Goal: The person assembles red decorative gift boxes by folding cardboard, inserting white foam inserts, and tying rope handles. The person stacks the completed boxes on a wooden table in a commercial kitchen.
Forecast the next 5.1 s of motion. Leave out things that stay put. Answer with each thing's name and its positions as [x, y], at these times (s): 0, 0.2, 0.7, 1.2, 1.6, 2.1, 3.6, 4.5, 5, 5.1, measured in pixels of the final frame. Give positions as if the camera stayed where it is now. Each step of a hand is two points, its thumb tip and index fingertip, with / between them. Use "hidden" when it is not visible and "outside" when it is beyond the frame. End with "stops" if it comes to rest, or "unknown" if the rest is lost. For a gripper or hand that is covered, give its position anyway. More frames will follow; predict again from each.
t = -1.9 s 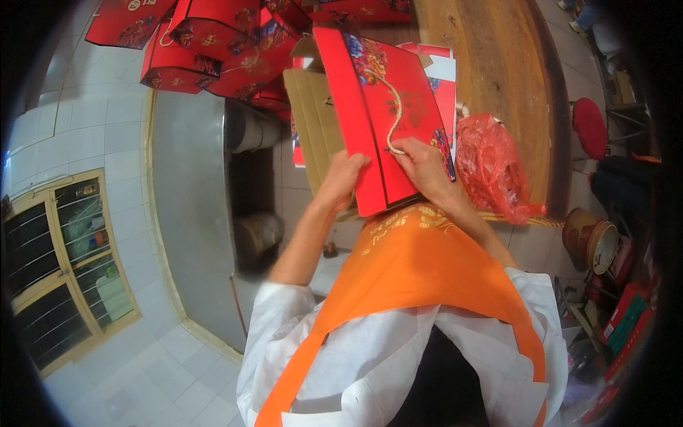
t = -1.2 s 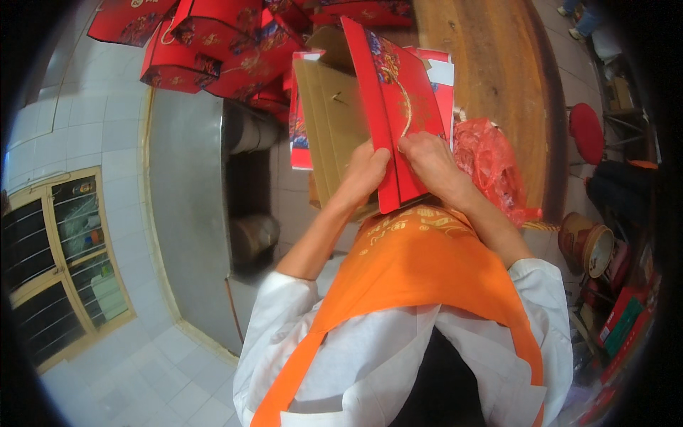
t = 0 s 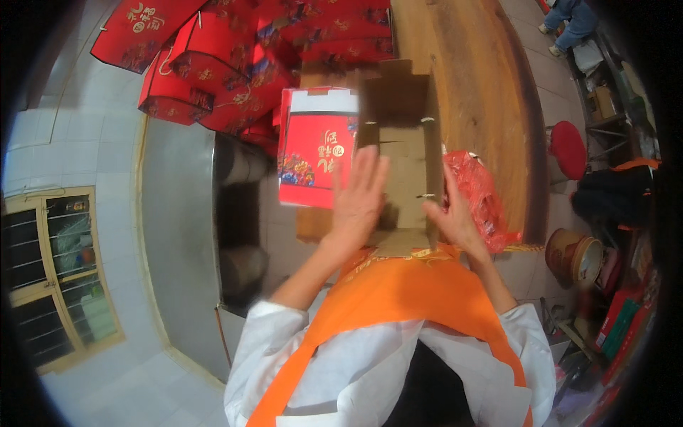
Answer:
red gift box: [399, 158] [406, 160] [403, 126] outside outside outside stops
red gift box: [322, 149] [322, 149] [322, 149] [322, 149] [322, 149] [357, 140] [360, 151] [335, 169] [336, 159] [336, 159]
golden rope handle: [428, 195] [430, 196] [449, 174] hidden outside hidden hidden hidden hidden hidden
left hand: [379, 191]/[381, 160] [375, 220]/[368, 192] [345, 203]/[350, 182] outside outside [296, 130]/[290, 126] [264, 194]/[255, 181] [359, 188]/[345, 181] [370, 162]/[355, 166] [367, 162]/[354, 163]
right hand: [428, 200]/[438, 162] [435, 208]/[445, 174] [493, 184]/[497, 157] [529, 35]/[509, 16] outside [443, 130]/[448, 129] [499, 105]/[518, 66] [437, 163]/[432, 109] [406, 172]/[401, 156] [400, 170]/[399, 158]

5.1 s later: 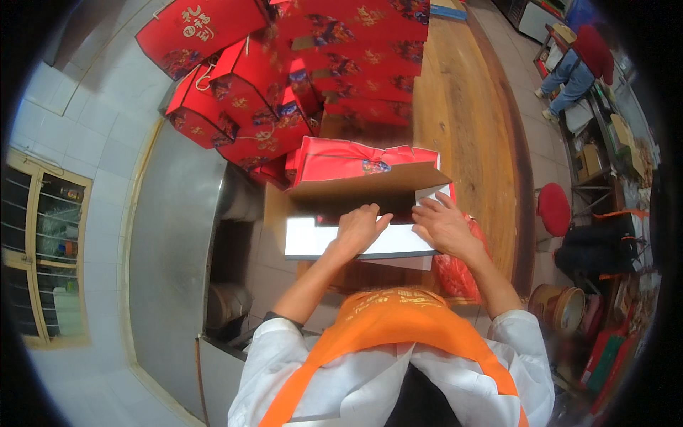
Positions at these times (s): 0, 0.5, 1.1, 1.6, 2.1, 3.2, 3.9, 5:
red gift box: [363, 210] [365, 215] [371, 212] [369, 225] [367, 225] [370, 223] [322, 174] [364, 197]
left hand: [387, 218]/[374, 217] [283, 208]/[276, 190] [317, 223]/[297, 185] [325, 229]/[316, 204] [324, 228]/[322, 191] [300, 210]/[287, 197] [258, 230]/[269, 208] [276, 234]/[281, 228]
right hand: [418, 227]/[417, 216] [421, 228]/[417, 203] [432, 203]/[447, 170] [415, 221]/[414, 187] [416, 214]/[405, 180] [442, 196]/[447, 168] [471, 141]/[469, 125] [476, 269]/[475, 273]

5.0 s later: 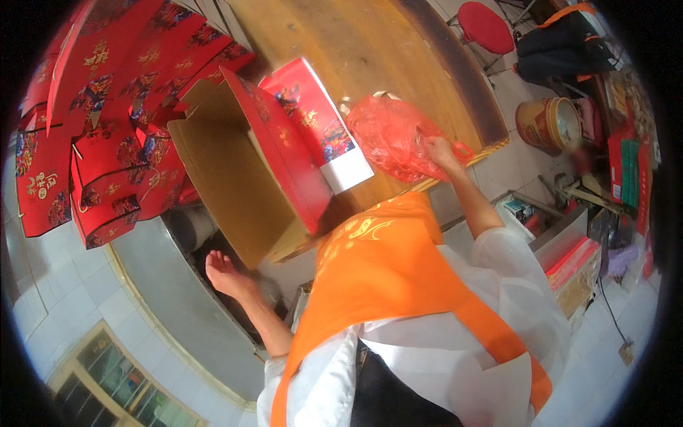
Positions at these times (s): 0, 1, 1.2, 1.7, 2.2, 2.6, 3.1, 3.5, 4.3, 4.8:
red gift box: [251, 165] [251, 165] [251, 165] [251, 165] [244, 166] [261, 179] [255, 190] [243, 200] [267, 177] [264, 181]
golden rope handle: hidden [393, 180] [339, 189] [353, 163] [337, 125] [299, 118] [302, 150] [292, 134] [282, 118] [321, 138]
left hand: [208, 263]/[210, 252] [357, 167]/[371, 179] [306, 148]/[326, 155] [359, 170]/[355, 160] [258, 150]/[257, 142] [231, 237]/[219, 216] [244, 248]/[229, 222] [260, 223]/[239, 189] [274, 126]/[278, 123] [312, 188]/[303, 170]
right hand: [423, 140]/[425, 143] [376, 226]/[381, 222] [383, 223]/[384, 219] [356, 154]/[340, 144] [320, 123]/[309, 114] [240, 150]/[237, 142] [222, 169]/[224, 163] [243, 154]/[248, 149] [280, 120]/[283, 120] [364, 173]/[364, 171]

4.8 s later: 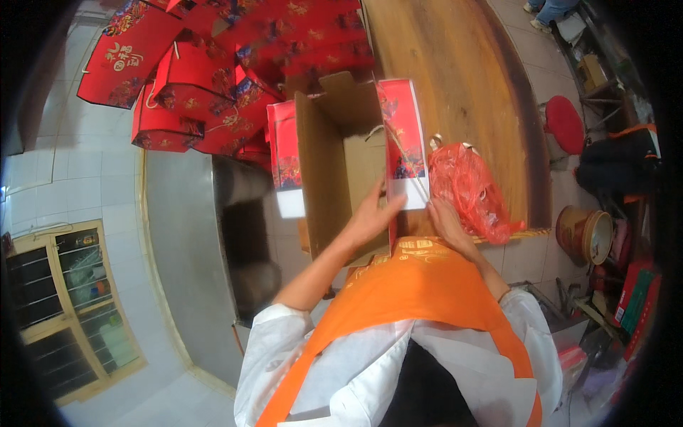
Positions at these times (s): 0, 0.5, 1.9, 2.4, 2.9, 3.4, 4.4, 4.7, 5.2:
red gift box: [350, 171] [338, 181] [342, 167] [361, 171] [386, 154] [374, 122] [339, 163] stops
golden rope handle: [406, 160] [372, 158] [383, 144] [398, 148] [441, 130] [377, 180] [320, 198] stops
golden rope handle: hidden hidden hidden hidden hidden [513, 185] [454, 195] [456, 192] [426, 216]
left hand: [397, 196]/[390, 177] [339, 227]/[346, 218] [363, 181]/[382, 185] [360, 194]/[374, 179] [433, 152]/[406, 131] [320, 166]/[332, 148] [430, 194]/[433, 183] [434, 207]/[436, 199] [399, 133]/[373, 106]
right hand: [429, 205]/[429, 204] [404, 212]/[403, 214] [386, 179]/[388, 181] [462, 176]/[459, 176] [484, 194]/[483, 198] [523, 178]/[519, 181] [480, 172]/[473, 176] [481, 170]/[474, 168] [438, 183]/[434, 169]

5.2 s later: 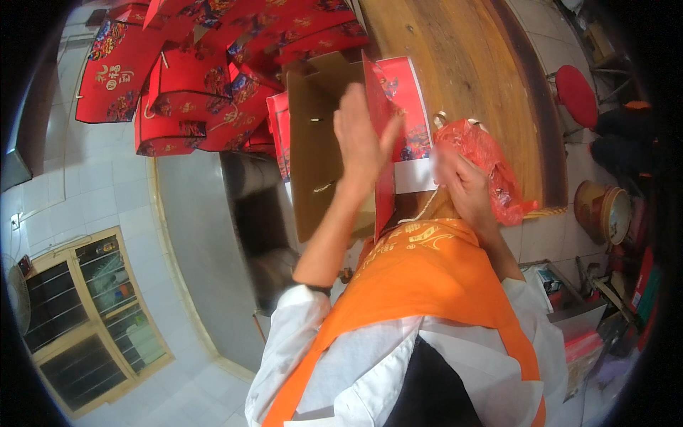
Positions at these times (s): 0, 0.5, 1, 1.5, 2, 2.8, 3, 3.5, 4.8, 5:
red gift box: [339, 149] [332, 156] [340, 163] [340, 169] [307, 177] [336, 164] [336, 161] [339, 161] [344, 164] [342, 157]
golden rope handle: [322, 188] hidden hidden hidden [278, 155] [321, 206] [321, 204] [321, 199] [312, 149] [319, 141]
golden rope handle: [429, 203] [406, 119] [401, 135] [402, 138] [386, 133] [373, 131] [380, 132] [412, 154] [374, 141] [386, 132]
left hand: [394, 116]/[364, 90] [283, 162]/[284, 145] [291, 190]/[290, 163] [299, 190]/[301, 166] [319, 184]/[322, 157] [362, 118]/[366, 118] [357, 117]/[367, 118] [378, 208]/[377, 201] [346, 195]/[356, 191] [348, 174]/[369, 176]
right hand: [440, 167]/[435, 152] [402, 126]/[396, 118] [324, 134]/[323, 128] [334, 145]/[338, 142] [332, 138]/[339, 134] [373, 118]/[375, 118] [388, 143]/[389, 143] [448, 198]/[450, 199] [369, 193]/[372, 189] [385, 178]/[390, 180]

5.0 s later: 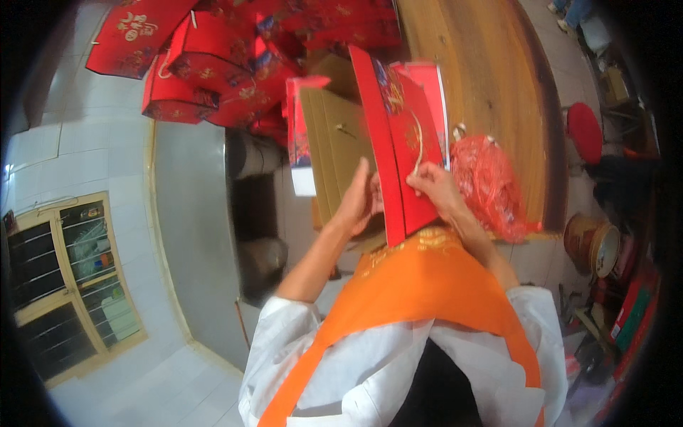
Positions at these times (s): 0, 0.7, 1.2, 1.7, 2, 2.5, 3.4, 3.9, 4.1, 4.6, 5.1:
red gift box: hidden outside outside outside outside outside [303, 131] [298, 119] [299, 68] [288, 103] [287, 106]
red gift box: [371, 149] [375, 147] [360, 108] [341, 116] [341, 116] [341, 116] [379, 71] [374, 54] [391, 57] stops
red gift box: hidden outside outside outside outside [316, 45] [377, 106] [364, 82] [372, 51] [376, 95] [378, 98]
red gift box: [342, 10] [342, 10] [342, 10] [342, 10] [342, 10] [342, 10] [342, 10] [342, 10] [342, 10] [342, 10] outside
golden rope handle: hidden hidden hidden outside outside outside [249, 131] [247, 126] [252, 65] [249, 107] [252, 109]
golden rope handle: [418, 133] [417, 142] [371, 106] [338, 112] [338, 112] [338, 112] hidden hidden hidden hidden hidden
left hand: [379, 166]/[396, 172] [374, 183]/[374, 167] [318, 171]/[312, 155] [259, 41]/[249, 40] [268, 10]/[268, 7] [250, 56]/[256, 50] [275, 228]/[283, 220] [236, 231]/[238, 222] [223, 160]/[222, 155] [209, 221]/[216, 208] [219, 225]/[226, 210]
right hand: [408, 178]/[412, 181] [439, 176]/[439, 173] [428, 151]/[437, 140] outside outside [393, 43]/[395, 26] [401, 174]/[402, 152] [404, 169]/[388, 126] [396, 139]/[386, 95] [405, 1]/[415, 5] outside

